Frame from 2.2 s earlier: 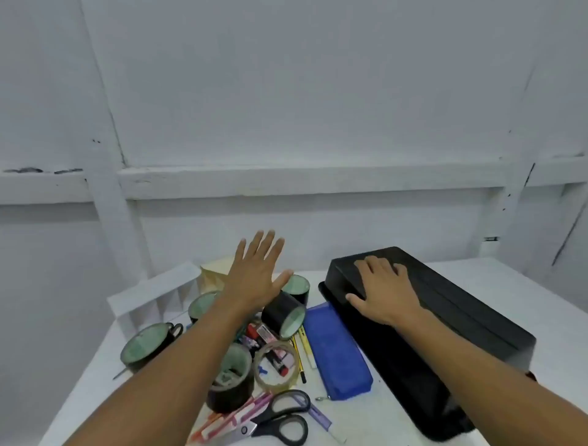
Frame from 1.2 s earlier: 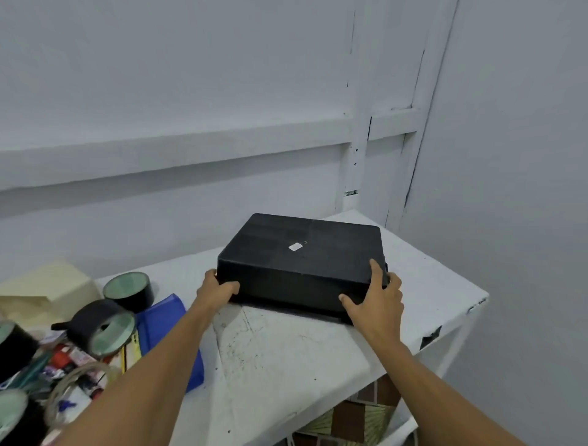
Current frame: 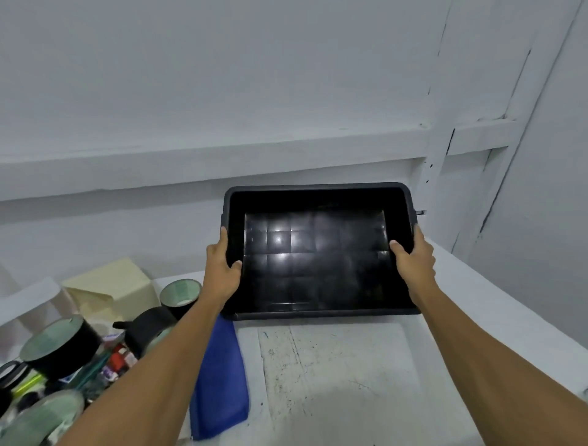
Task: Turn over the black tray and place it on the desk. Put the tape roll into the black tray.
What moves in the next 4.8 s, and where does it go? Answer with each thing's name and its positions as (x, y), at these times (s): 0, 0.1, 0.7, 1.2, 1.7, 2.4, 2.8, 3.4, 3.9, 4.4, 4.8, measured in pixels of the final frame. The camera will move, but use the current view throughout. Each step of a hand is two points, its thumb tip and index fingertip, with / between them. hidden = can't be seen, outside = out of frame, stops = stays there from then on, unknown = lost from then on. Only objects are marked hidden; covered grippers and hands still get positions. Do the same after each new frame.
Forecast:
black plastic tray: (319, 250) (313, 258) (311, 272) (307, 271) stops
black tape roll: (152, 331) (152, 331) (152, 331) (152, 331) (123, 303) (115, 213) (218, 237) (235, 269) (227, 271) stops
black tape roll: (181, 298) (181, 298) (181, 298) (181, 298) (179, 303) (212, 247) (238, 299) (243, 301) (238, 301) stops
black tape roll: (61, 348) (61, 348) (61, 348) (61, 348) (61, 348) (61, 348) (61, 348) (61, 348) (61, 348) (60, 348) (89, 311)
left hand: (237, 261)/(221, 228) (227, 270)/(217, 236) (230, 280)/(223, 267) (216, 317)/(215, 302) (118, 319)/(111, 285) (103, 223)/(106, 214) (205, 242)/(213, 239) (228, 276)/(224, 274) (150, 290)/(150, 269) outside outside
right hand: (393, 241)/(415, 227) (383, 242)/(398, 227) (293, 301)/(291, 295) (275, 301)/(279, 301) (181, 305)/(182, 293) (221, 255)/(218, 249) (248, 300)/(241, 297) (256, 291)/(251, 288) (239, 277)/(235, 265) (69, 356)/(55, 336) (96, 318)/(88, 310)

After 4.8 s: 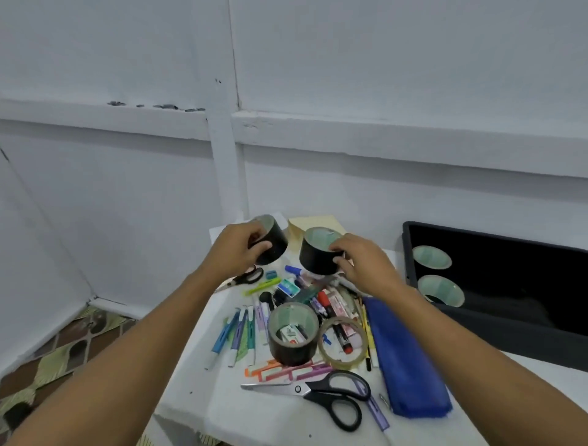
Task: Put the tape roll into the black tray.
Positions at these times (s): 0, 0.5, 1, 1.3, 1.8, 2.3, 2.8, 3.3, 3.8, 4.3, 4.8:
black tape roll: (266, 239) (442, 222) (493, 243) (481, 266) (478, 262) stops
black tape roll: (322, 250) (503, 282) (490, 305) stops
black tape roll: (293, 333) (293, 333) (293, 333) (293, 333) (293, 333) (293, 333) (300, 330) (368, 254) (503, 246) (543, 266) (520, 271)
thin yellowish tape roll: (342, 342) (342, 342) (342, 342) (342, 342) (342, 342) (342, 342) (349, 338) (439, 244) (567, 287) (584, 297) (582, 296)
left hand: (267, 244)/(259, 246) (433, 231)/(431, 226) (482, 252)/(481, 249) (463, 269)/(462, 272) (431, 261)/(435, 248) (314, 288)/(316, 277) (288, 305)/(299, 310) (346, 268)/(348, 245) (498, 256)/(480, 236) (542, 277)/(523, 258) (521, 279)/(505, 264)
right hand: (337, 259)/(330, 250) (526, 297)/(517, 286) (518, 305)/(514, 302) (517, 306)/(510, 307) (510, 302)/(504, 294) (372, 302)/(366, 294) (382, 326)/(359, 330) (452, 266)/(453, 256) (579, 303)/(582, 303) (582, 308)/outside outside

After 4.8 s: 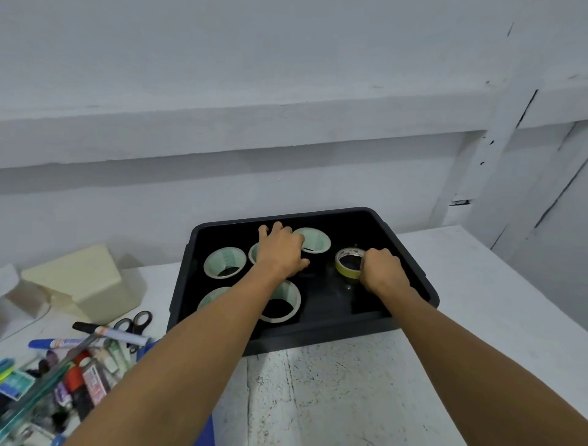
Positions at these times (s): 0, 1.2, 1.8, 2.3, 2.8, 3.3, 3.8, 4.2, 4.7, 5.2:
black tape roll: (225, 267) (231, 255) (233, 254) (226, 260) stops
black tape roll: (213, 299) (213, 299) (213, 299) (224, 309) (226, 309) (226, 308) (216, 315) stops
black tape roll: (279, 303) (279, 303) (279, 303) (271, 302) (267, 306) (267, 306) (267, 306) (253, 314) (261, 310) (263, 311)
thin yellowish tape roll: (351, 262) (342, 257) (342, 257) (342, 257) (334, 256) (339, 253) (344, 258) stops
left hand: (309, 258)/(297, 246) (225, 270)/(224, 275) (235, 262)/(227, 254) (222, 288)/(233, 278) (214, 286)/(231, 279) (213, 282)/(225, 272) (193, 329)/(184, 340) (177, 349)/(178, 326) (179, 353)/(173, 319) (91, 387)/(98, 370)
right hand: (372, 273)/(371, 268) (283, 258)/(280, 255) (300, 254)/(298, 238) (288, 274)/(287, 272) (334, 256)/(326, 258) (336, 260)/(339, 255) (225, 343)/(237, 331) (237, 313)/(256, 295) (264, 313)/(274, 295) (172, 404)/(185, 396)

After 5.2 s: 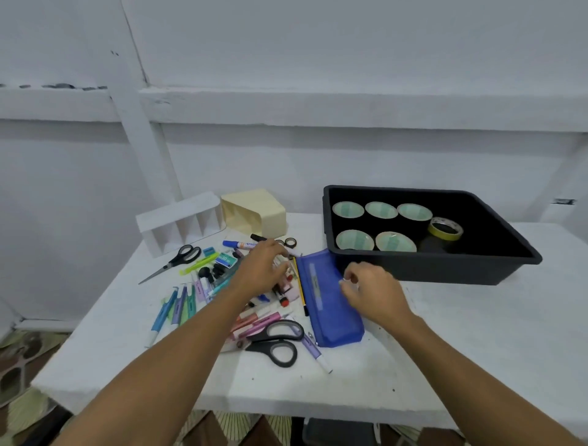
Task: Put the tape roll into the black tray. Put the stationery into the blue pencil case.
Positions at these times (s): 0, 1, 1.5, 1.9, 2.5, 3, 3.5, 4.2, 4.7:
blue mesh pencil case: (329, 298) (274, 255) (259, 249) (251, 250) (253, 249) (252, 247) (249, 246) (250, 241) (250, 239)
yellow and black pencil: (300, 287) (300, 287) (300, 287) (299, 291) (279, 201) (242, 246) (240, 244) hidden hidden
light green pen: hidden hidden hidden hidden (279, 265) (279, 265) (279, 237) (279, 195) (260, 218)
left hand: (287, 262)/(287, 255) (257, 238)/(259, 243) (227, 226)/(230, 236) (234, 229)/(234, 238) (236, 226)/(236, 236) (235, 224)/(236, 233) (231, 223)/(233, 232) (233, 218)/(235, 228) (233, 217)/(235, 226)
right hand: (342, 280)/(348, 278) (273, 246)/(283, 235) (292, 233)/(289, 246) (299, 280)/(302, 269) (279, 211)/(275, 213) (289, 231)/(283, 233) (288, 269)/(280, 260) (289, 183)/(289, 180) (262, 213)/(249, 209)

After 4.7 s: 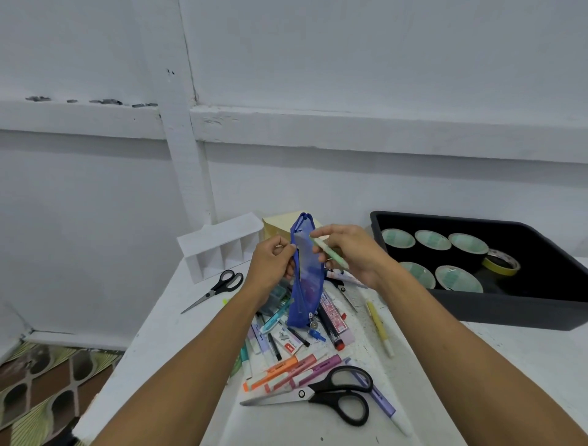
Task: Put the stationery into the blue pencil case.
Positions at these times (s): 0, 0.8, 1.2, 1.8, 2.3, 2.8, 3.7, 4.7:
blue mesh pencil case: (306, 270) (305, 267) (290, 260) (294, 265) (293, 262) (283, 262) (290, 261) (279, 262)
light green pen: (331, 253) (300, 270) hidden hidden hidden hidden hidden hidden
pink pencil lead case: (334, 316) (334, 316) (332, 313) (337, 256) hidden hidden hidden hidden
purple pen: hidden hidden hidden hidden hidden (319, 310) (332, 239) hidden
left hand: (291, 247)/(292, 257) (286, 245)/(289, 253) (272, 239)/(275, 246) (277, 240)/(281, 249) (273, 240)/(276, 249) (263, 240)/(268, 247) (270, 239)/(273, 248) (258, 240)/(261, 248)
right hand: (326, 246)/(312, 240) (324, 250)/(322, 259) (314, 311)/(324, 288) (342, 236)/(337, 239) (326, 261)/(324, 258) (326, 301)/(324, 293) (350, 217)/(355, 212) (306, 301)/(301, 289)

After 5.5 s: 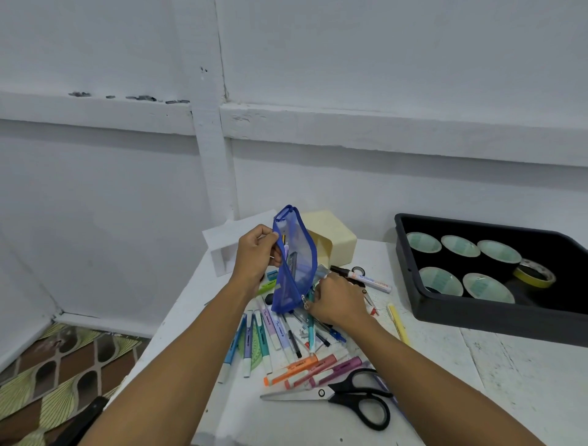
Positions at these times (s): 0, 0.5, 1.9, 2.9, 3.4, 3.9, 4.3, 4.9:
teal pen: (311, 331) (328, 227) hidden hidden hidden hidden hidden hidden
green pen: hidden (322, 312) (338, 304) (353, 262) (300, 265) (301, 262) (307, 261) (316, 263)
blue-capped pen: (331, 330) (331, 330) (331, 330) (331, 330) (331, 330) (335, 322) (382, 294) (302, 271)
right hand: (303, 301)/(320, 300) (334, 211)/(332, 219) (365, 299)/(357, 298) (361, 234)/(361, 237) (336, 264)/(327, 264) (347, 328)/(347, 328) (377, 299)/(378, 296) (333, 252)/(326, 256)

